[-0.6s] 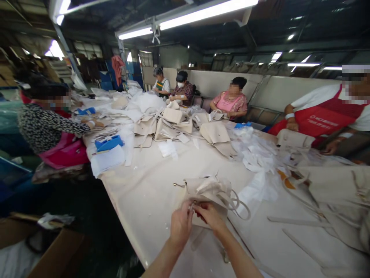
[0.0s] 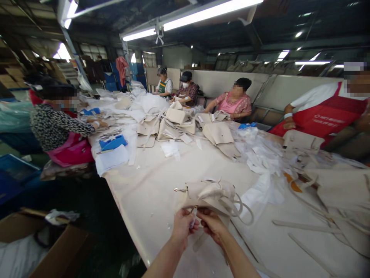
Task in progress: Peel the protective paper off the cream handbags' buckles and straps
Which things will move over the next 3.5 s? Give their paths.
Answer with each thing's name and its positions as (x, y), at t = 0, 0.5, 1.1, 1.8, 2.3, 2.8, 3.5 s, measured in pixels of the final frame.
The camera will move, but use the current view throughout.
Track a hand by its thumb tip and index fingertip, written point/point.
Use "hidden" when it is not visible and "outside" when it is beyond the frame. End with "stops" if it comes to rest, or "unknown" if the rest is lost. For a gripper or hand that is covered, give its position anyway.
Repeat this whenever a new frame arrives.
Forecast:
right hand: (193, 212)/(195, 212) (197, 210)/(200, 211) (199, 217)/(197, 213) (195, 212)/(194, 211) (195, 207)/(194, 212) unknown

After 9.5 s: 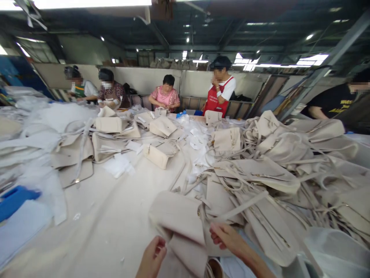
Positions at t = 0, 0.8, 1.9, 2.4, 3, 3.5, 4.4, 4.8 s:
cream handbag with buckle flap: (179, 228) (180, 233) (177, 237) (176, 237) (168, 235) (167, 230) (166, 232) (166, 234)
left hand: (165, 246)/(164, 247) (166, 252)/(167, 244) (172, 238)/(173, 243) (161, 273)/outside (208, 270)/(219, 262) (214, 253)/(213, 255) (216, 251)/(217, 260) (216, 259)/(215, 264)
right hand: (213, 227)/(213, 238) (180, 216)/(181, 220) (181, 217)/(181, 220) (183, 218)/(179, 220) (195, 228)/(194, 240) (221, 256)/(217, 256) (219, 254)/(215, 252) (224, 259)/(217, 253)

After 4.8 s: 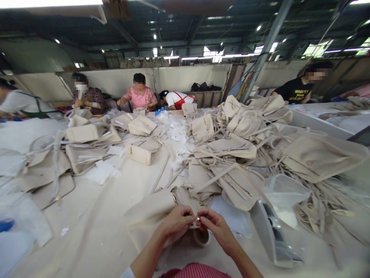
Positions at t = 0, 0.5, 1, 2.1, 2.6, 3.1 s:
cream handbag with buckle flap: (156, 219) (156, 219) (157, 220) (170, 199) (165, 210) (168, 208)
left hand: (195, 220)/(195, 224) (194, 218)/(195, 224) (193, 217)/(193, 224) (163, 234)/(166, 215) (151, 209)/(162, 214) unknown
right hand: (200, 217)/(196, 216) (200, 218)/(200, 223) (198, 232)/(202, 240) (177, 197)/(168, 191) (184, 186)/(170, 186) (189, 215)/(180, 214)

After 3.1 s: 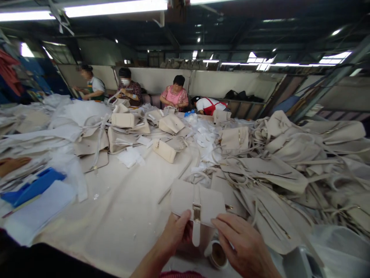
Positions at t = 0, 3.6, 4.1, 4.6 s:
cream handbag with buckle flap: (197, 212) hidden (215, 206) (210, 211)
right hand: (220, 229)/(209, 223) outside unknown

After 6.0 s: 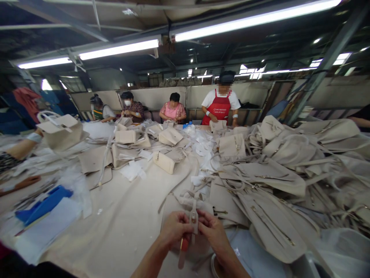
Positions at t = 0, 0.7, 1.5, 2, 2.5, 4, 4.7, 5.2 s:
cream handbag with buckle flap: (186, 224) (186, 217) (186, 220) (185, 217) (184, 219) (188, 212) (184, 211) (179, 215)
white protective paper sheet: (254, 252) (254, 252) (254, 252) (254, 252) (254, 252) (251, 257) (216, 231) (214, 235)
left hand: (195, 229)/(188, 226) (194, 226)/(193, 228) (193, 219)/(189, 211) (194, 212)/(187, 210) (190, 215)/(188, 224) (192, 203)/(193, 202) (206, 226)/(204, 225) (195, 219)/(194, 220)
right hand: (193, 222)/(192, 212) (195, 223)/(199, 214) (191, 221)/(193, 217) (197, 220)/(197, 218) (194, 228)/(192, 213) (266, 263)/(259, 253) (216, 244)/(206, 233) (227, 236)/(221, 230)

